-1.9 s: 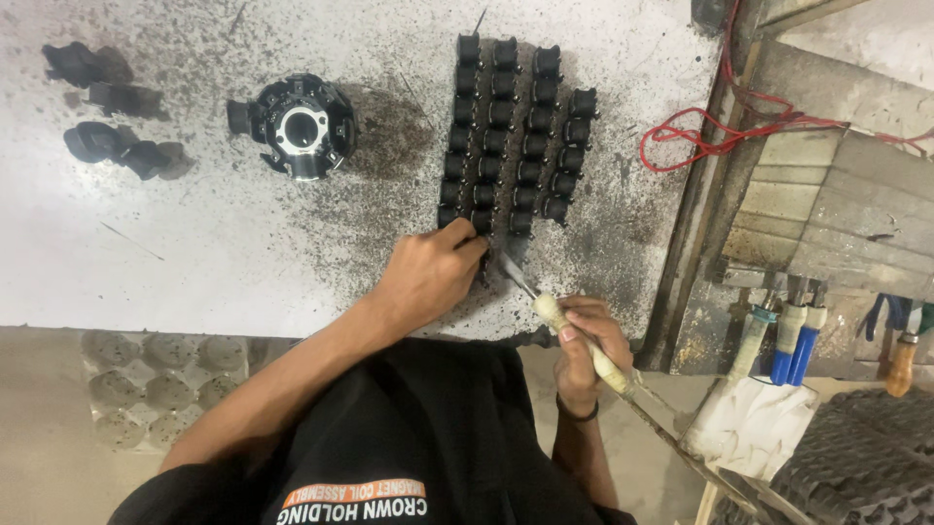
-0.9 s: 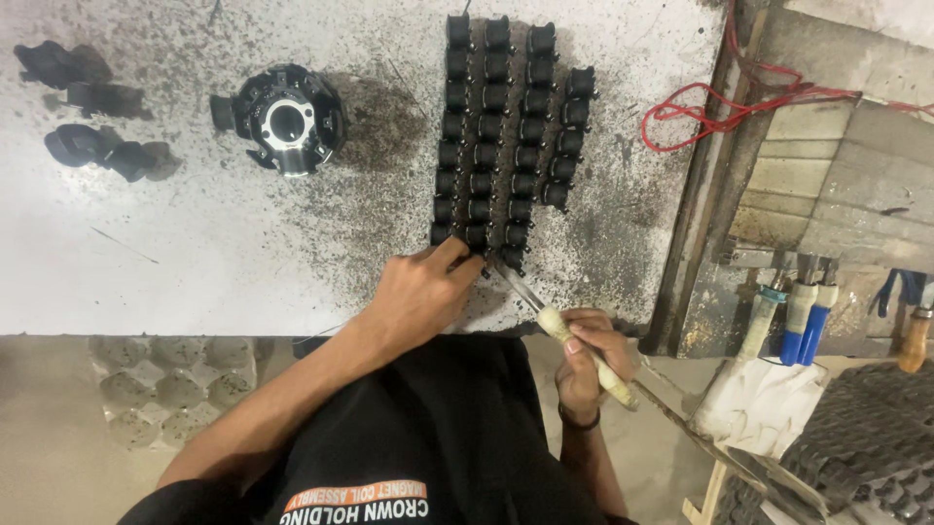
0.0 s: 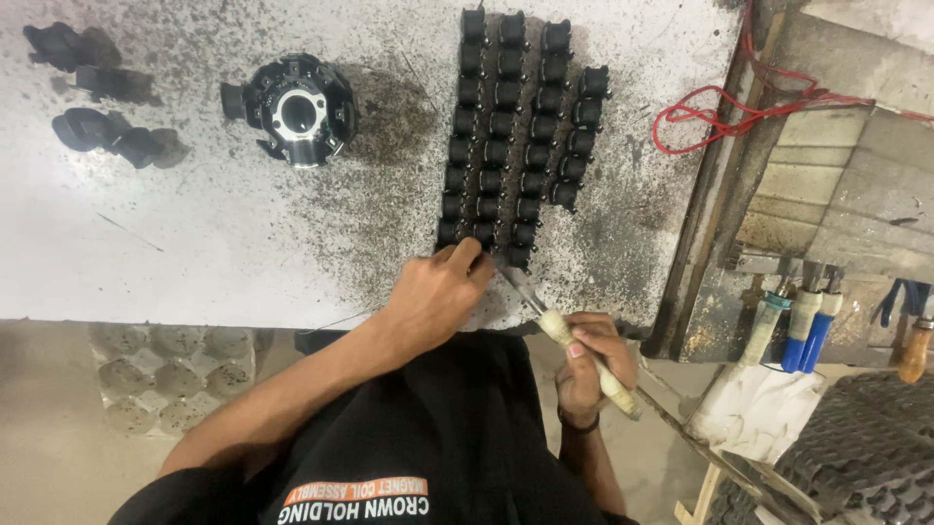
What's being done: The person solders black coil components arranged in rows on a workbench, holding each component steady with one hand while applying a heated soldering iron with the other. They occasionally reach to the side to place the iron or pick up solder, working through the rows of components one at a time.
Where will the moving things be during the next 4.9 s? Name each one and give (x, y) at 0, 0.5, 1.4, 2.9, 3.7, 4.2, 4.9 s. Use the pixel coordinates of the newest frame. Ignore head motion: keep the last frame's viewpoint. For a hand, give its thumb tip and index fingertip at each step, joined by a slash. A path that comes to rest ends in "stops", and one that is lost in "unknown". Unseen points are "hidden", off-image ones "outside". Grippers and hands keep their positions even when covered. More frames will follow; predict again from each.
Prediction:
soldering iron with cream handle: (563, 334) (559, 337) (600, 333) (644, 327) (603, 307) (610, 307) (643, 306)
left hand: (465, 287)/(481, 260) (463, 279)/(482, 255) (497, 279)/(524, 253) (500, 280)/(520, 258) (508, 270)/(524, 241) (505, 255)/(523, 235) (507, 254)/(526, 227)
right hand: (575, 348)/(580, 337) (573, 353)/(579, 339) (618, 347)/(620, 337) (657, 344)/(663, 333) (623, 321)/(623, 310) (621, 323)/(622, 311) (663, 321)/(665, 311)

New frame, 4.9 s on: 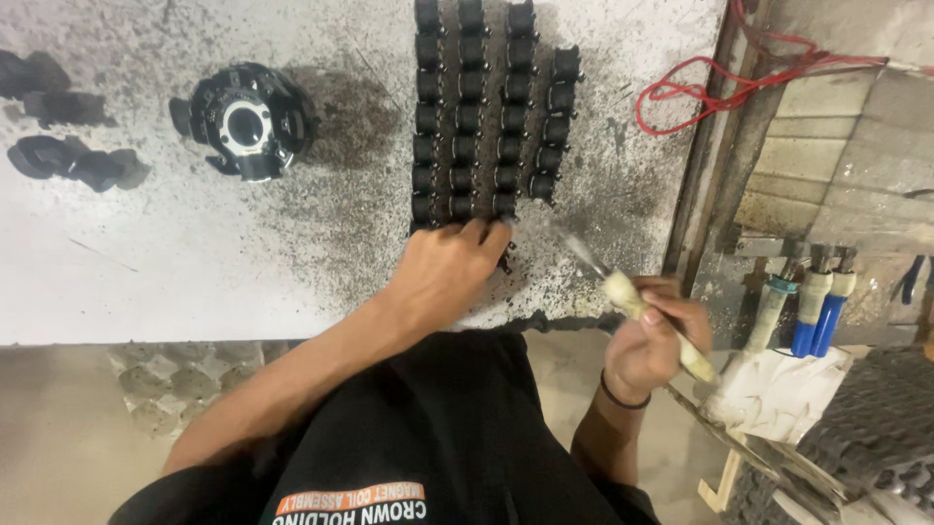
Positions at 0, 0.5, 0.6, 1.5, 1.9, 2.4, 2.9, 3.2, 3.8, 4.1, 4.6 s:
soldering iron with cream handle: (630, 300) (594, 282) (594, 281) (593, 277) (589, 281) (607, 260) (596, 253) (598, 246) (593, 248) (579, 259) (609, 223)
left hand: (483, 254)/(500, 225) (492, 214)/(512, 185) (485, 234)/(504, 203) (492, 222)/(501, 211) (493, 219)/(505, 204) (507, 189)/(532, 145) (496, 195)/(505, 183) (496, 195)/(505, 185) (493, 189)/(507, 178) (495, 191)/(505, 179) (469, 139)/(516, 127)
right hand: (651, 315)/(654, 305) (616, 292)/(618, 283) (612, 292)/(616, 284) (619, 290)/(621, 279) (604, 293)/(607, 280) (626, 273)/(629, 261) (613, 262)/(617, 254) (620, 257)/(621, 248) (616, 259)/(618, 248) (587, 268)/(591, 261) (625, 236)/(629, 220)

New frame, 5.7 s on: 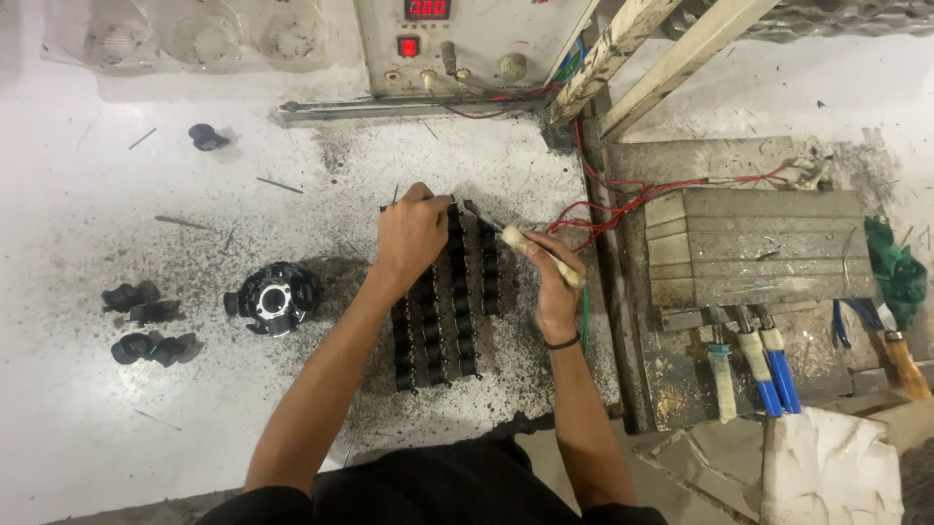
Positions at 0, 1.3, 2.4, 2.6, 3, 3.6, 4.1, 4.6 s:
soldering iron with cream handle: (521, 242) (518, 237) (538, 261) (528, 258) (523, 258) (525, 258) (525, 254) (527, 277)
thin solder wire: hidden hidden (442, 159) (457, 213) (463, 219) (460, 220) (462, 218) (463, 239)
left hand: (442, 209)/(451, 202) (448, 202)/(454, 200) (424, 180)/(438, 175) (442, 216)/(451, 210) (449, 222)/(453, 219) (447, 225)/(455, 218) (451, 216)/(451, 214) (448, 244)/(456, 237)
right hand: (534, 248)/(529, 235) (530, 241)/(525, 228) (551, 265)/(547, 253) (541, 263)/(537, 251) (535, 263)/(530, 251) (538, 261)/(534, 249) (541, 260)/(536, 248) (538, 279)/(535, 268)

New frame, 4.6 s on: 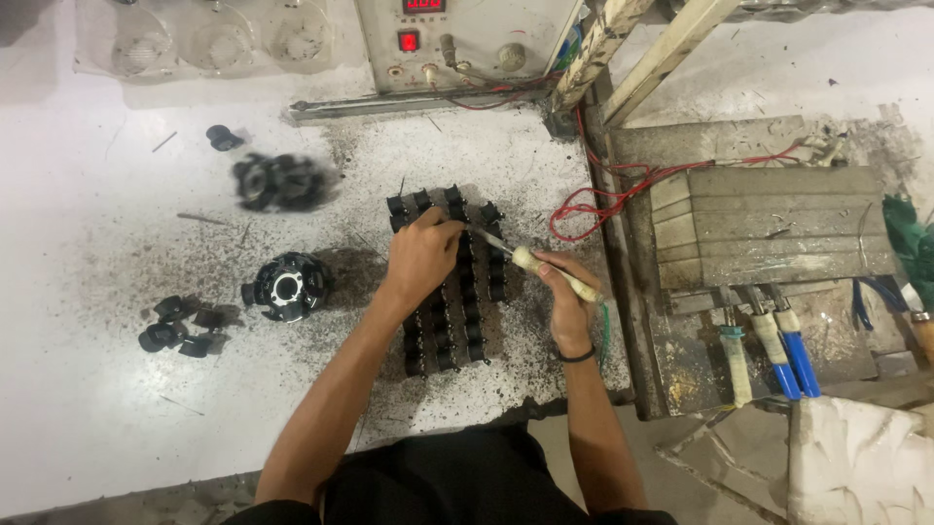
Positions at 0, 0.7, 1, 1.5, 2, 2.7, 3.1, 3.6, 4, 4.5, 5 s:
soldering iron with cream handle: (533, 264) (533, 265) (535, 264) (538, 264) (538, 285) (541, 286) (540, 287) (557, 303) (538, 309) (547, 281) (549, 290)
left hand: (453, 233)/(461, 226) (460, 231)/(463, 228) (460, 230)/(461, 231) (459, 227)/(457, 224) (456, 252)/(461, 248) (460, 252)/(464, 249) (458, 252)/(462, 248) (452, 258)/(452, 252) (461, 275)/(466, 270) (467, 271)/(476, 263) (470, 272)/(471, 267)
right hand: (544, 265)/(540, 255) (545, 270)/(541, 258) (549, 270)/(546, 257) (555, 269)/(552, 256) (549, 291)/(544, 277) (553, 293)/(548, 280) (549, 293)/(546, 279) (571, 311)/(569, 296) (551, 316)/(548, 303) (564, 272)/(559, 267) (568, 296)/(561, 289)

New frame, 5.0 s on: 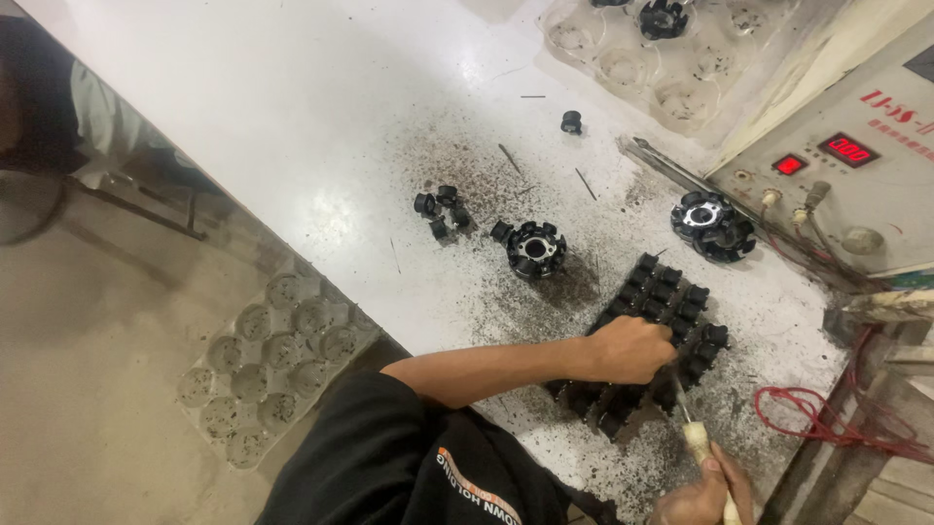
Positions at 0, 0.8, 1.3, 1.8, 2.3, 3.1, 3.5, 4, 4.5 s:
soldering iron with cream handle: (699, 442) (684, 449) (772, 463) (766, 430) (756, 423) (753, 422) (753, 420) (745, 448) (743, 439)
left hand: (652, 362)/(654, 359) (651, 356)/(656, 353) (763, 350)/(782, 347) (716, 336)/(730, 329) (705, 334)/(713, 336) (708, 332)/(709, 336) (710, 332)/(712, 333) (695, 349)/(705, 350) (696, 350)/(697, 353)
right hand: (715, 464)/(711, 451) (692, 464)/(699, 450) (781, 479)/(790, 464) (779, 445)/(780, 430) (766, 440)/(768, 423) (766, 439)/(768, 423) (762, 436)/(764, 418) (758, 464)/(762, 452) (759, 459)/(760, 444)

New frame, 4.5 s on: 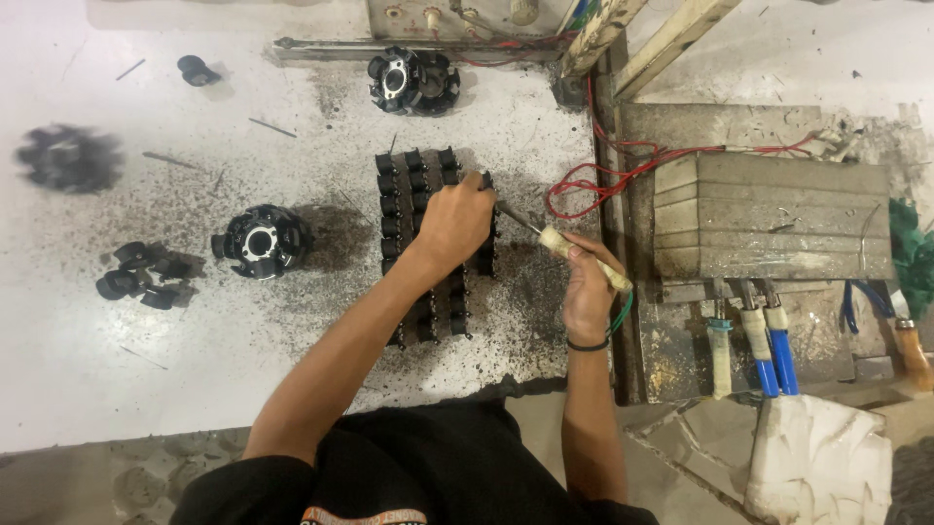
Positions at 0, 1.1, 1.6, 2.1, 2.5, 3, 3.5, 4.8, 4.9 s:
soldering iron with cream handle: (560, 245) (559, 246) (562, 274) (551, 275) (556, 275) (550, 275) (576, 278) (550, 302) (556, 301)
left hand: (481, 205)/(486, 205) (485, 198)/(486, 194) (481, 227)/(488, 221) (485, 226)/(491, 222) (483, 225)/(486, 225) (483, 224)/(488, 220) (486, 223)/(484, 219) (478, 248)/(484, 245) (478, 248)/(486, 244)
right hand: (578, 251)/(572, 239) (572, 256)/(569, 239) (579, 282)/(575, 265) (566, 285)/(560, 270) (570, 288)/(566, 272) (565, 284)/(563, 269) (590, 289)/(591, 277) (563, 316)/(564, 297) (570, 314)/(568, 296)

